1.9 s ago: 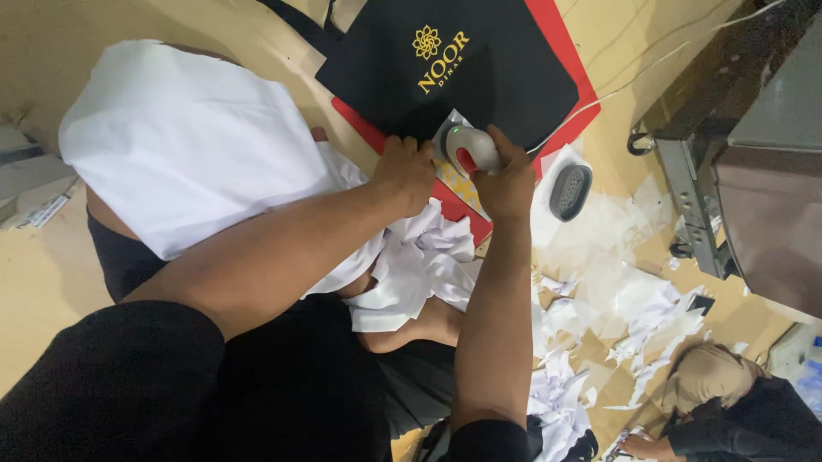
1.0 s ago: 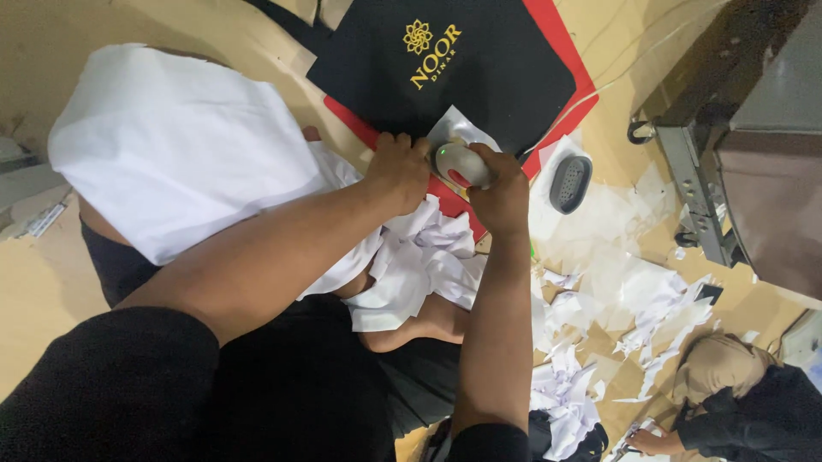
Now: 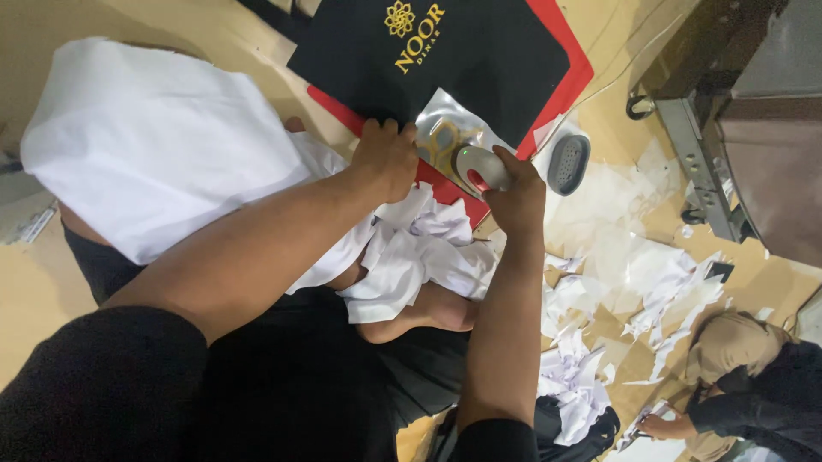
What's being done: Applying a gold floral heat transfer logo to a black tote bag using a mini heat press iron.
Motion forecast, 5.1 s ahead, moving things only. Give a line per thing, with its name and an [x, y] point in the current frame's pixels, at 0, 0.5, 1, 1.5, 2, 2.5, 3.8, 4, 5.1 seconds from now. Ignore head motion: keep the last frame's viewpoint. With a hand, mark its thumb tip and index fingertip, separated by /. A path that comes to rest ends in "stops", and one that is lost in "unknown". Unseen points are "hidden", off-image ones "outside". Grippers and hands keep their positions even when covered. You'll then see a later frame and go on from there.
white and red mini heat press iron: [482, 168] [497, 165] [508, 185] [581, 184] [716, 211] [569, 178] [554, 171] [687, 214] outside
left hand: [400, 173]/[400, 158] [398, 175]/[399, 156] [397, 178]/[400, 156] [392, 179]/[399, 158] [393, 183]/[398, 158] [394, 191]/[402, 157] [397, 191]/[417, 153] [401, 193]/[416, 154] [587, 192]/[599, 167]
right hand: [483, 192]/[496, 148] [493, 192]/[516, 148] [505, 209]/[527, 167] [569, 195]/[605, 175] [691, 219]/[728, 209] [568, 205]/[627, 183] [521, 191]/[553, 172] [636, 240]/[670, 220] [742, 340]/[789, 357]

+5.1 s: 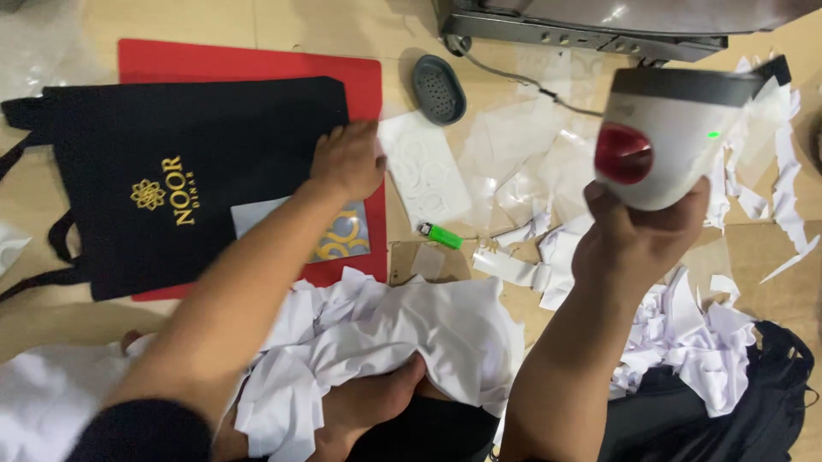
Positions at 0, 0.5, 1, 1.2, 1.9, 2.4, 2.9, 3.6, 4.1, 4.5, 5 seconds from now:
white and red mini heat press iron: [668, 136] [657, 152] [634, 164] [623, 159] [453, 100] [415, 92] [368, 87] stops
white fabric scrap: [560, 257] [560, 257] [560, 257] [560, 257] [560, 257] [560, 257] [557, 254] [430, 307] [355, 267] [355, 251] [331, 227]
left hand: [382, 163]/[375, 131] [381, 141]/[369, 124] [413, 151]/[396, 116] [418, 147]/[400, 110] [334, 236]/[326, 195] [201, 386]/[199, 323] [156, 405]/[157, 338] [169, 341]/[144, 295] [185, 334]/[166, 289] [171, 325]/[163, 288] [170, 323]/[158, 289]
right hand: [600, 189]/[669, 161] [593, 199]/[648, 182] [582, 210]/[626, 197] [571, 205]/[613, 191] [469, 121]/[466, 83] [434, 112]/[428, 56] [572, 254]/[588, 246] [334, 251]/[331, 236] [254, 293]/[298, 250] [256, 268]/[307, 236] [247, 242]/[265, 209]

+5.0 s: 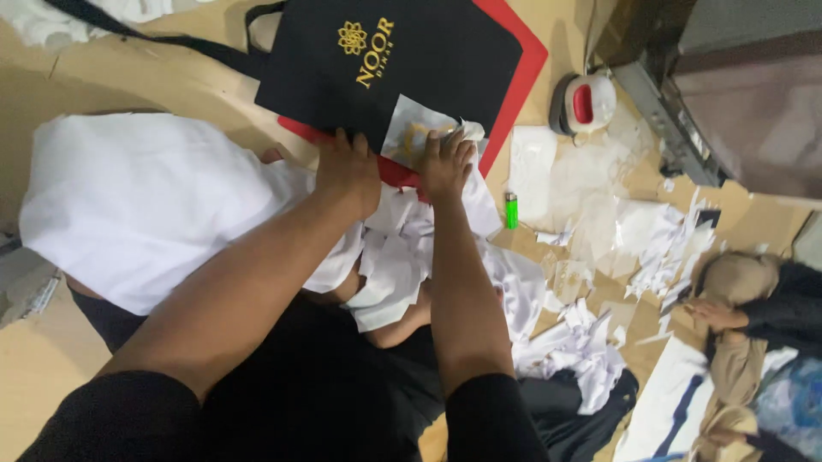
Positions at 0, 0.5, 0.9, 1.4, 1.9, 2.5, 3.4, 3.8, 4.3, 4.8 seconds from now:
translucent floral transfer film: [417, 130] [417, 130] [417, 130] [417, 130] [417, 130] [417, 130] [441, 143] [444, 152] [454, 158] [494, 168]
white fabric scrap: [475, 180] [448, 181] [481, 195] [446, 174] [483, 182] [467, 199] [484, 217] stops
right hand: [417, 154]/[440, 137] [380, 186]/[387, 151] [433, 188]/[447, 169] [378, 174]/[387, 146] [438, 158]/[461, 142] [406, 212]/[423, 213] [414, 158]/[409, 158] [462, 168]/[455, 171] [475, 178]/[471, 176] [526, 197]/[519, 197]

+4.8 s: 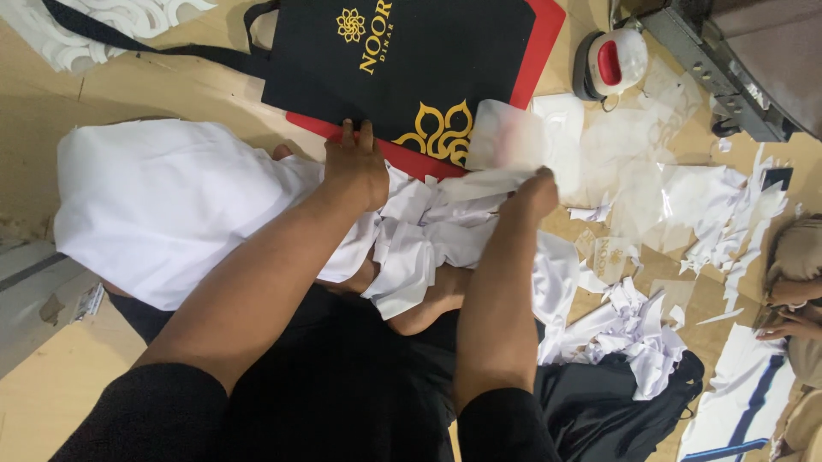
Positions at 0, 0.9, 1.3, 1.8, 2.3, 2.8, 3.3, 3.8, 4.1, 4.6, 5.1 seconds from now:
white and red mini heat press iron: [616, 60] [616, 60] [616, 60] [616, 60] [616, 60] [616, 60] [616, 60] [611, 64] [605, 72] [548, 126] [495, 152]
translucent floral transfer film: [511, 141] [632, 317] [622, 318] [608, 308] [607, 253] [485, 113] [464, 128] [472, 116] [470, 120] [472, 111] [461, 127]
left hand: [368, 181]/[369, 134] [395, 188]/[391, 145] [495, 187]/[496, 146] [494, 189]/[505, 148] [538, 255]/[531, 219] [439, 114]/[437, 119] [425, 129]/[407, 136] [424, 122]/[408, 133] [424, 126]/[407, 132] [427, 115]/[414, 129] [425, 132]/[406, 138]
right hand: [544, 168]/[537, 169] [698, 362]/[691, 354] [658, 353]/[652, 351] [625, 341]/[618, 337] [635, 319]/[627, 313] [525, 173]/[517, 175] [514, 161]/[522, 167] [618, 75]/[658, 47] [612, 68]/[655, 45] [585, 99]/[589, 115] [538, 124]/[530, 135]

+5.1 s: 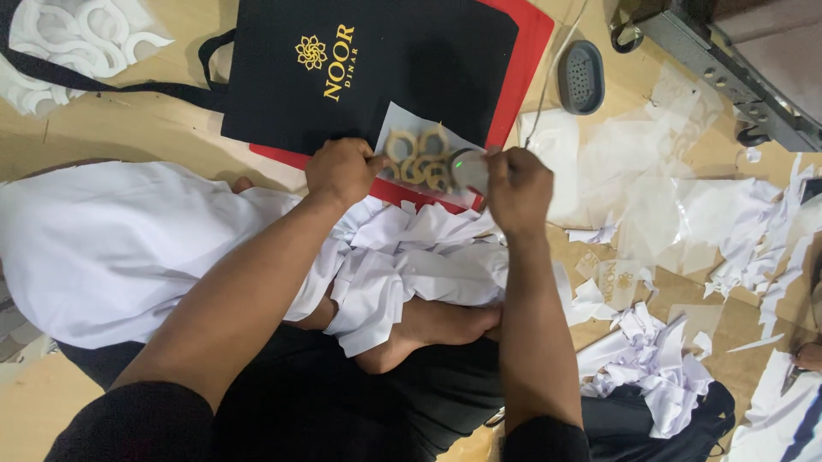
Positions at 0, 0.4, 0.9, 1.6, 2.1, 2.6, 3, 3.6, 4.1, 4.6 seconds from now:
white and red mini heat press iron: [478, 171] [445, 178] [450, 179] stops
right hand: [498, 151]/[494, 161] [457, 159]/[453, 169] [460, 160]/[457, 172] [465, 163]/[466, 175] stops

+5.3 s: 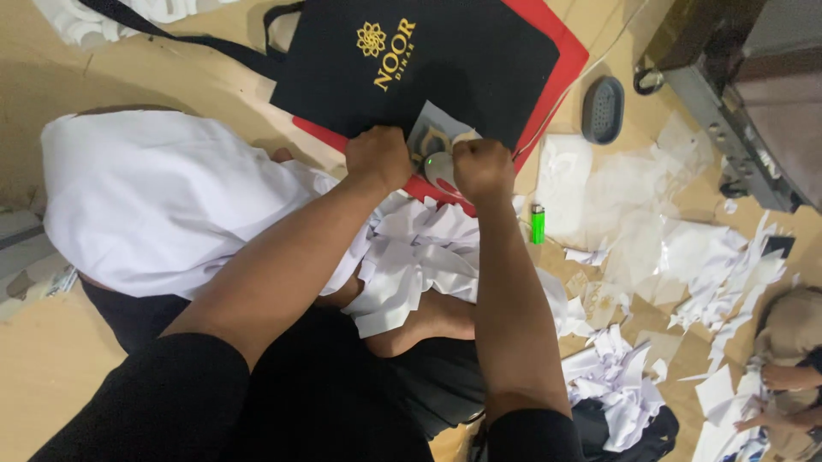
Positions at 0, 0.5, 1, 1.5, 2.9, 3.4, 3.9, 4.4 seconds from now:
white and red mini heat press iron: [447, 173] [453, 170] [437, 162] [428, 150] [440, 139] [437, 139] [437, 138] [472, 146]
translucent floral transfer film: [437, 139] [436, 134] [445, 127] [439, 122] [440, 159] [438, 159] [440, 157] [445, 156]
left hand: [400, 158]/[396, 152] [397, 151]/[390, 152] [389, 129]/[391, 132] [387, 130]/[385, 121] [397, 149]/[397, 150] [394, 156]/[393, 153] stops
right hand: [462, 144]/[460, 155] [466, 148]/[465, 155] [448, 135]/[447, 142] [431, 124]/[433, 144] [456, 111]/[455, 128] [454, 113]/[451, 136] [453, 114]/[452, 132] [492, 117]/[490, 131]

